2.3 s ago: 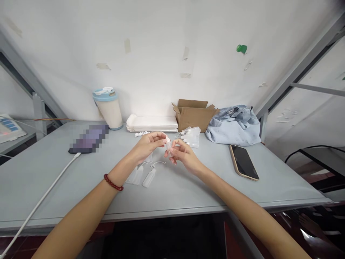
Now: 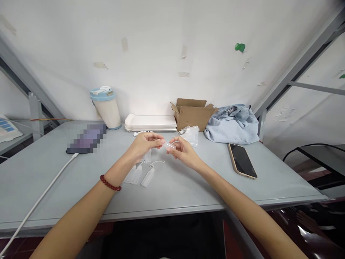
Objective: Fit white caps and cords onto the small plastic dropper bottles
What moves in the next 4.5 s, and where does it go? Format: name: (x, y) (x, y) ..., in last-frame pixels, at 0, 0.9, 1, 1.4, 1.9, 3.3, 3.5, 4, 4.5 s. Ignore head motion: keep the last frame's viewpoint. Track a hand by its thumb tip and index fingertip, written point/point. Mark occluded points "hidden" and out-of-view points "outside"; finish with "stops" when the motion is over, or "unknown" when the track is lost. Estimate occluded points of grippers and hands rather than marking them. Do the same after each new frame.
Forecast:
small translucent dropper bottle with cord: (170, 145) (171, 143) (171, 142) (175, 143) (175, 142) (188, 142) (187, 149) (188, 150) hidden
small white bottle cap: (163, 142) (163, 144) (164, 143) (167, 144) (168, 142) (184, 138) (182, 145) (182, 146) hidden
small translucent dropper bottle with cord: (148, 177) (148, 177) (148, 177) (148, 177) (148, 177) (148, 177) (148, 177) (147, 176) (165, 151)
left hand: (167, 141)/(164, 139) (168, 142)/(164, 151) (168, 141)/(165, 152) (170, 143)/(164, 153) (171, 143)/(168, 149) (158, 164)/(153, 162) (157, 174)/(153, 165) (151, 171)/(151, 172) (170, 146)/(165, 146)
right hand: (166, 148)/(171, 144) (171, 144)/(171, 140) (172, 143)/(171, 139) (174, 139)/(174, 145) (176, 136)/(179, 147) (185, 137)/(185, 141) (185, 141)/(184, 141) (186, 146)/(185, 143) (169, 155)/(163, 151)

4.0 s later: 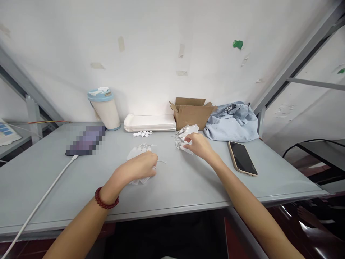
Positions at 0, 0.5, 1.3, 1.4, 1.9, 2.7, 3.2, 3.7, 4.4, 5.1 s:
small translucent dropper bottle with cord: (148, 176) (164, 151) (167, 146) (168, 145) (168, 146) (170, 144) (172, 144) (170, 144) stops
small white bottle cap: hidden hidden hidden hidden hidden hidden (136, 135) (159, 141) (163, 143) (163, 144)
left hand: (151, 171)/(151, 172) (170, 146)/(165, 145) (167, 141)/(164, 139) (166, 141)/(165, 138) (168, 140)/(168, 143) (142, 132)/(144, 133) (137, 139)/(140, 136) (161, 140)/(161, 141) (166, 140)/(167, 142) (168, 145)/(166, 145)
right hand: (185, 145)/(185, 143) (169, 154)/(163, 151) (167, 150)/(166, 140) (167, 150)/(166, 139) (167, 152)/(165, 139) (168, 147)/(168, 141) (168, 147)/(168, 140) (168, 148)/(166, 142) (167, 149)/(163, 141) (169, 146)/(167, 145)

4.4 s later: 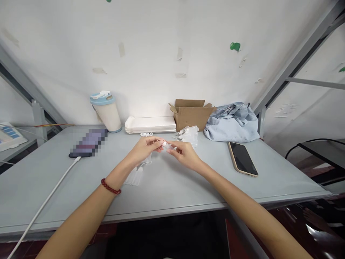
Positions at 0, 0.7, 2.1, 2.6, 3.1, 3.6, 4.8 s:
small translucent dropper bottle with cord: (169, 147) (169, 146) (171, 146) (172, 145) (172, 147) (173, 147) (177, 147)
left hand: (165, 141)/(167, 143) (168, 147)/(166, 147) (170, 149)/(169, 150) (167, 141)/(166, 152) (168, 144)/(164, 155) (168, 145)/(165, 156) (170, 148)/(166, 153)
right hand: (167, 150)/(163, 143) (169, 148)/(167, 146) (173, 140)/(172, 148) (170, 147)/(169, 143) (170, 146)/(169, 151) (172, 145)/(170, 150) (173, 138)/(184, 147)

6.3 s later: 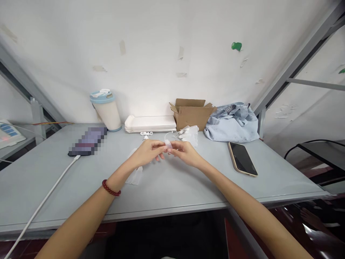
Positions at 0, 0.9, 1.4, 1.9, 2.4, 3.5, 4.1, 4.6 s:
small white bottle cap: hidden (148, 141) (160, 143) (162, 147) (163, 146) stops
left hand: (166, 145)/(167, 149) (149, 141)/(151, 141) (163, 144)/(162, 145) (167, 145)/(164, 149) (166, 147)/(166, 146) (169, 147)/(166, 147) (168, 144)/(166, 150) (168, 147)/(167, 151)
right hand: (168, 150)/(166, 151) (168, 149)/(174, 145) (169, 150)/(172, 145) (171, 150)/(171, 146) (169, 149)/(171, 145) (169, 148)/(171, 144) (169, 147)/(171, 143) (171, 146)/(171, 147)

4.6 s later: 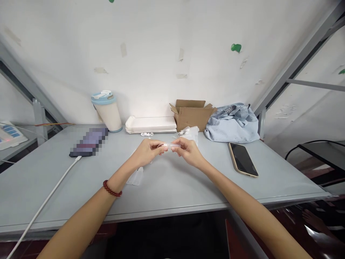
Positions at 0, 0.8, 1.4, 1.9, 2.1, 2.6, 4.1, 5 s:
small translucent dropper bottle with cord: (172, 146) (173, 145) (174, 145) (172, 146) (172, 146) (175, 148) (187, 151) (187, 152)
small white bottle cap: (165, 145) (165, 145) (168, 147) (166, 146) (166, 147) (169, 148) (181, 149) (182, 149)
small white bottle cap: hidden hidden hidden hidden hidden hidden (148, 141) (151, 131)
left hand: (168, 147)/(168, 152) (168, 144)/(165, 155) (170, 149)/(166, 157) (169, 143)/(162, 157) (169, 142)/(161, 156) (168, 146)/(166, 153) (151, 144)/(151, 146) (156, 130)/(151, 131)
right hand: (172, 147)/(171, 147) (172, 146)/(170, 145) (174, 144)/(176, 148) (173, 142)/(171, 144) (172, 143)/(170, 145) (173, 141)/(179, 151) (184, 144)/(180, 140) (144, 189)/(140, 176)

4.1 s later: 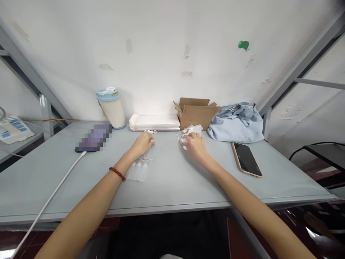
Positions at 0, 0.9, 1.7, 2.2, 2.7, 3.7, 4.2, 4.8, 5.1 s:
small translucent dropper bottle with cord: (143, 173) (144, 172) (171, 146) (174, 146) (175, 147) (178, 149) (178, 147) (175, 142) (176, 140)
small white bottle cap: (151, 139) (155, 128) (159, 134) (167, 142) (169, 145) (172, 147) (171, 145) (167, 141) (168, 140)
left hand: (155, 141)/(154, 143) (160, 127)/(155, 129) (164, 132)/(162, 134) (171, 142)/(170, 148) (172, 146)/(173, 148) (175, 146)/(169, 154) (176, 146)/(173, 149) (169, 135)/(167, 143) (172, 140)/(169, 143)
right hand: (187, 142)/(183, 138) (148, 185)/(144, 172) (169, 152)/(167, 150) (176, 151)/(175, 151) (175, 152)/(179, 148) (178, 152)/(181, 148) (178, 147)/(180, 144) (175, 143)/(174, 139) (177, 141)/(175, 138)

